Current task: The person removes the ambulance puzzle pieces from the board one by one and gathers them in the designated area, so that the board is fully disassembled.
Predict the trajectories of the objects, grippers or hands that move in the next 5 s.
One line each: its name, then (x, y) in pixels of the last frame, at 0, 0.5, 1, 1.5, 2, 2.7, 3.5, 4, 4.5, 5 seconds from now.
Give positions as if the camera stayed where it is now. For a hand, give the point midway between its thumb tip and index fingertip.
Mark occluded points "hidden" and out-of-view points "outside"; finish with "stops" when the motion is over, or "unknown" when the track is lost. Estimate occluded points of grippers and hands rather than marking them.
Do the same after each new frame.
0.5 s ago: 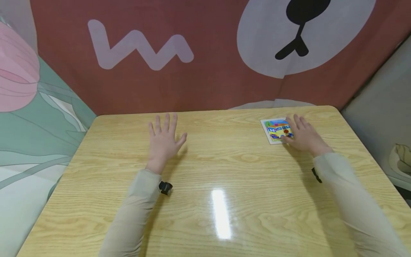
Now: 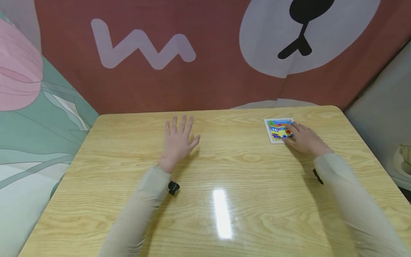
ambulance puzzle board: (282, 131) (282, 131) (272, 134) (257, 140) (247, 144) (246, 146) (236, 151) (233, 154) (232, 154) (230, 155)
green tree corner puzzle piece: (271, 124) (271, 124) (262, 127) (248, 133) (238, 137) (236, 139) (226, 143) (222, 146) stops
blue edge puzzle piece with red spot: (279, 124) (280, 124) (271, 127) (256, 132) (246, 136) (245, 138) (235, 143) (231, 145) stops
blue and orange corner puzzle piece: (288, 123) (288, 123) (279, 127) (264, 131) (254, 135) (254, 137) (243, 142) (239, 144) hidden hidden
right hand: (286, 133) (284, 135) (277, 140) (264, 145) (255, 149) (253, 151) (248, 151) (243, 154) (232, 147) (223, 145)

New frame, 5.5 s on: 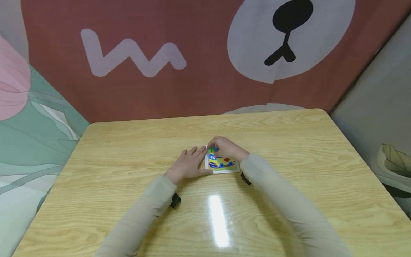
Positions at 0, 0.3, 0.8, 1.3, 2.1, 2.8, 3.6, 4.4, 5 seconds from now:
green tree corner puzzle piece: (212, 151) (212, 151) (212, 150) (212, 150) (213, 150) (213, 149) (218, 139) (247, 136) (252, 140)
right hand: (213, 152) (213, 152) (213, 152) (213, 152) (213, 152) (212, 150) (221, 137) (251, 131) (256, 136)

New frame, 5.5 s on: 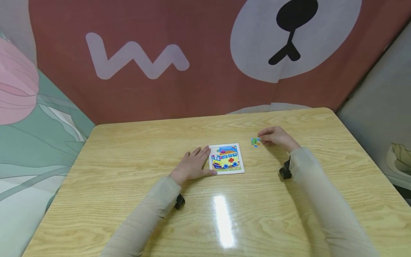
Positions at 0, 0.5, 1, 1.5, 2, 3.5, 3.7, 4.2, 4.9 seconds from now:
right hand: (261, 136) (252, 134) (233, 141) (225, 150) (224, 153) (223, 153) (224, 150) stops

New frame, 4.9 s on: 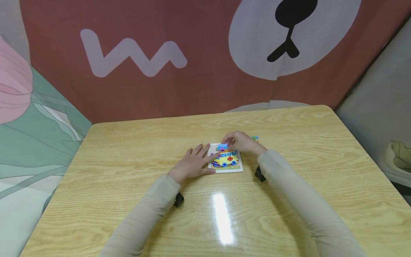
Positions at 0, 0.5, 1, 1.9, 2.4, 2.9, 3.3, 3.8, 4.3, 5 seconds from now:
blue edge puzzle piece with red spot: (222, 148) (223, 147) (222, 148) (228, 140) (246, 134) (262, 135) (269, 137) (273, 138) stops
right hand: (226, 147) (227, 145) (227, 146) (234, 138) (251, 132) (269, 133) (275, 134) (280, 135) (280, 136) (283, 134)

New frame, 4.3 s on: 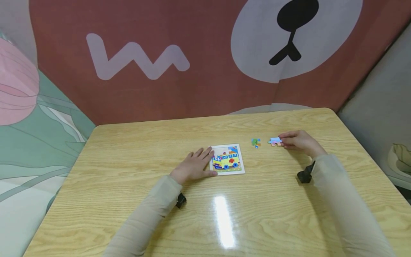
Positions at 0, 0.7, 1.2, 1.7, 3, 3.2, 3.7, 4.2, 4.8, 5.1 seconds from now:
blue and orange corner puzzle piece: (233, 150) (233, 150) (233, 150) (233, 150) (233, 150) (233, 150) (233, 149) (233, 149) (236, 145) (246, 141)
right hand: (282, 138) (285, 136) (267, 131) (243, 143) (234, 151) (233, 151) (234, 151) (234, 149) (240, 144) (248, 139)

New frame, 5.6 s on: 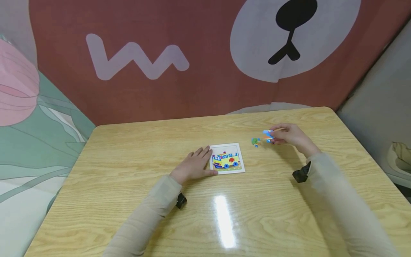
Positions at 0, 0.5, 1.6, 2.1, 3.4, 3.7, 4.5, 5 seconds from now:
blue and orange corner puzzle piece: (268, 135) (283, 136) (293, 140) stops
right hand: (271, 132) (287, 132) (297, 136) (298, 136) (277, 131) (254, 137) (221, 157) (219, 159)

